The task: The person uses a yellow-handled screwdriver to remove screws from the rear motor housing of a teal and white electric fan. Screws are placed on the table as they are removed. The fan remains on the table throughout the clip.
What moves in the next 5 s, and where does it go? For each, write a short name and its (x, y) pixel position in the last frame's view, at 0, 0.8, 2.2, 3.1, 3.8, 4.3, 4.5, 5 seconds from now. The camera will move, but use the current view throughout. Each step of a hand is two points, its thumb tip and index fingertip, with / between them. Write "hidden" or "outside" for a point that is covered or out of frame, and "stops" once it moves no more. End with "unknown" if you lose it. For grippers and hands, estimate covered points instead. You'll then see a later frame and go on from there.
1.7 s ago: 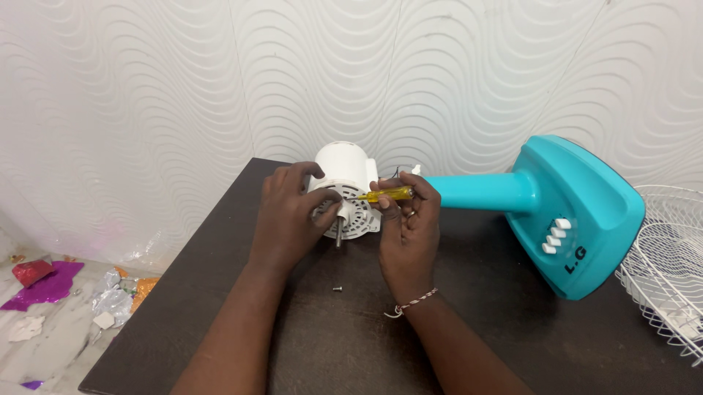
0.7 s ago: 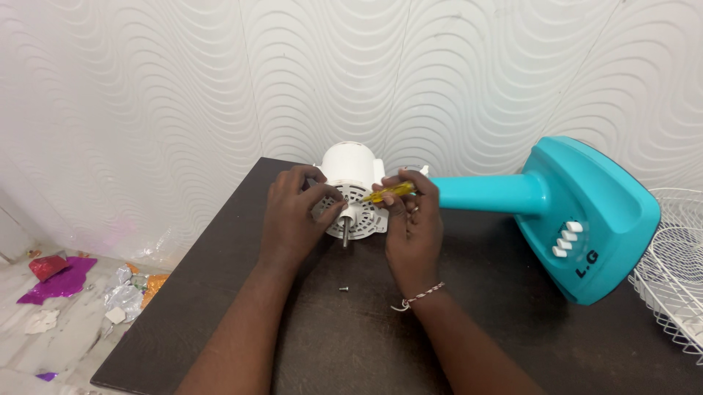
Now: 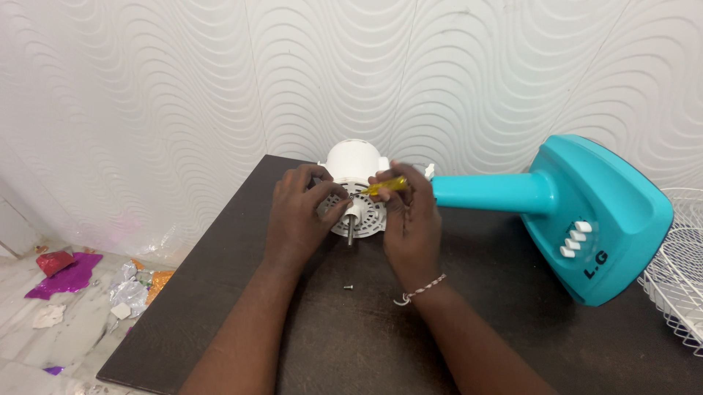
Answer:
yellow-handled screwdriver: (381, 189) (362, 150) (393, 186) (399, 192) (396, 192) (398, 191) stops
small silver screw: hidden hidden hidden hidden hidden (350, 224) (340, 249) (350, 308)
left hand: (349, 205)/(340, 194) (351, 205)/(340, 195) (351, 202)/(344, 198) (351, 200)/(340, 197) (351, 206)/(338, 201) (347, 225)/(337, 218) (331, 247)/(331, 240) (339, 257)/(336, 248)
right hand: (385, 191)/(394, 162) (365, 144)/(364, 99) (397, 183)/(420, 150) (402, 187)/(424, 158) (399, 188)/(420, 158) (399, 189)/(420, 158) (401, 186)/(421, 158) (403, 184)/(427, 156)

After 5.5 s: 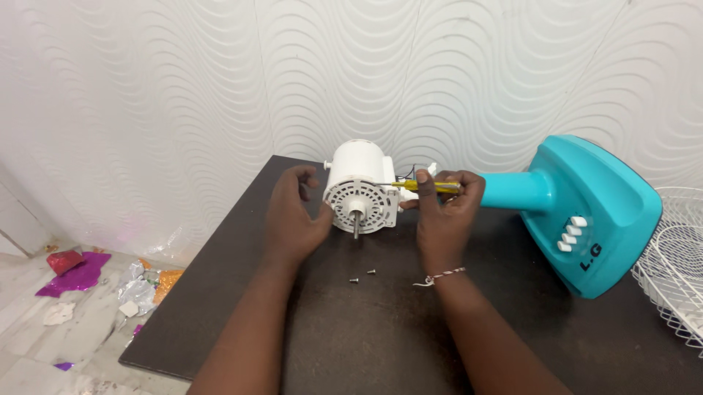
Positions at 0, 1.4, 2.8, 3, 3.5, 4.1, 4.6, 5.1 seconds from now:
yellow-handled screwdriver: (417, 185) (389, 247) (389, 275) (384, 273) (380, 276) (376, 271) (378, 271) (372, 270)
left hand: (327, 205)/(311, 172) (335, 222)/(332, 157) (367, 243)/(376, 216) (368, 253)/(380, 221) (366, 256)/(380, 223) (374, 215)/(375, 183) (383, 209)/(383, 185) (393, 211)/(390, 186)
right hand: (423, 174)/(447, 177) (393, 248)/(379, 249) (394, 280)/(378, 276) (388, 278)/(374, 273) (381, 279)/(370, 277) (380, 279)/(367, 276) (378, 280)/(365, 275) (373, 281)/(361, 275)

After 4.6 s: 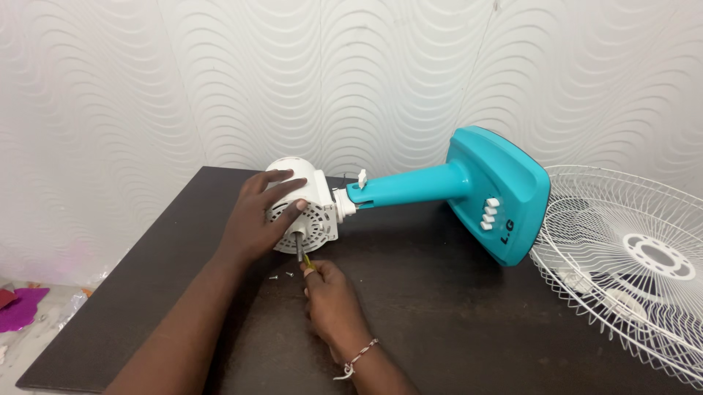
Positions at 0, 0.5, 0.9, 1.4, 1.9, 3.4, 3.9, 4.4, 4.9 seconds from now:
yellow-handled screwdriver: (308, 263) (303, 263) (304, 266) (306, 264) (306, 266) (305, 266) (300, 278) (302, 264) (308, 265)
right hand: (306, 271)/(297, 269) (303, 273)/(294, 269) (299, 270)/(292, 269) (308, 271)/(296, 266) (309, 265)/(295, 263) (293, 272)/(301, 264) (289, 272)/(291, 267) (305, 261)/(294, 263) (297, 268)/(301, 252)

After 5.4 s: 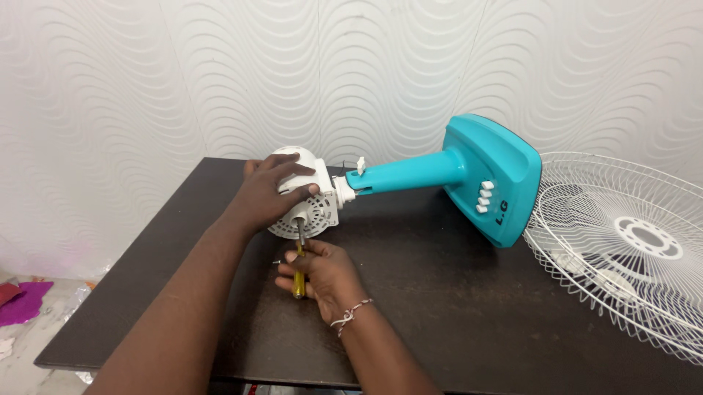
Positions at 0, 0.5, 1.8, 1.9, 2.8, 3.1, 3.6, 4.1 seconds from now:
yellow-handled screwdriver: (300, 267) (310, 254) (308, 250) (307, 254) (314, 252) (314, 248) (318, 251) (320, 251)
right hand: (289, 255)/(290, 249) (310, 242)/(300, 247) (304, 250)/(297, 251) (295, 258)/(297, 246) (305, 262)/(314, 241) (305, 251)/(305, 252) (306, 254)/(309, 246) (313, 259)/(314, 243)

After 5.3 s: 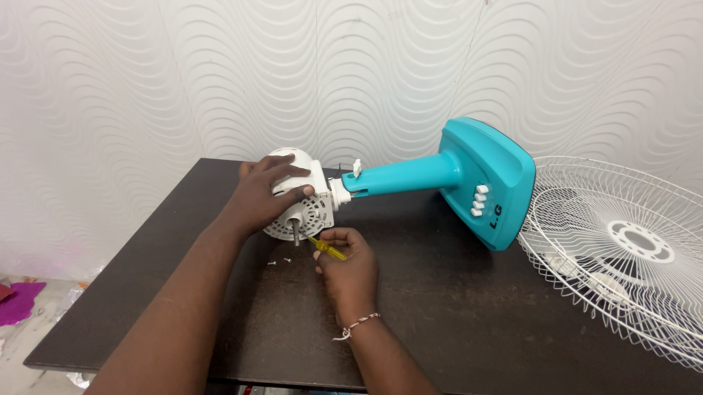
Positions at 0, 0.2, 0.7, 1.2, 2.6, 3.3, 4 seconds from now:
yellow-handled screwdriver: (325, 247) (326, 245) (340, 219) (334, 213) (345, 209) stops
left hand: (310, 195)/(305, 175) (311, 195)/(306, 174) (303, 198)/(300, 168) (294, 200)/(286, 165) (289, 237)/(280, 237) (298, 233)/(279, 234) (297, 230)/(279, 226)
right hand: (316, 251)/(320, 236) (321, 248)/(326, 236) (337, 214)/(343, 210) (328, 207)/(335, 204) (340, 198)/(349, 204) stops

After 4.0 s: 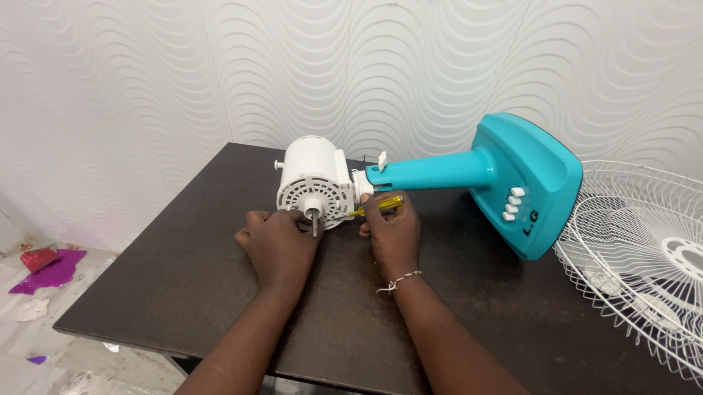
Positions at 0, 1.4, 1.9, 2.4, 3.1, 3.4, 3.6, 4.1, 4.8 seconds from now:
left hand: (319, 223)/(301, 218) (323, 227)/(306, 230) (318, 227)/(304, 224) (318, 223)/(302, 216) (321, 222)/(304, 219) (324, 225)/(305, 231) (325, 225)/(306, 229) (320, 227)/(305, 230) (311, 238)/(297, 241)

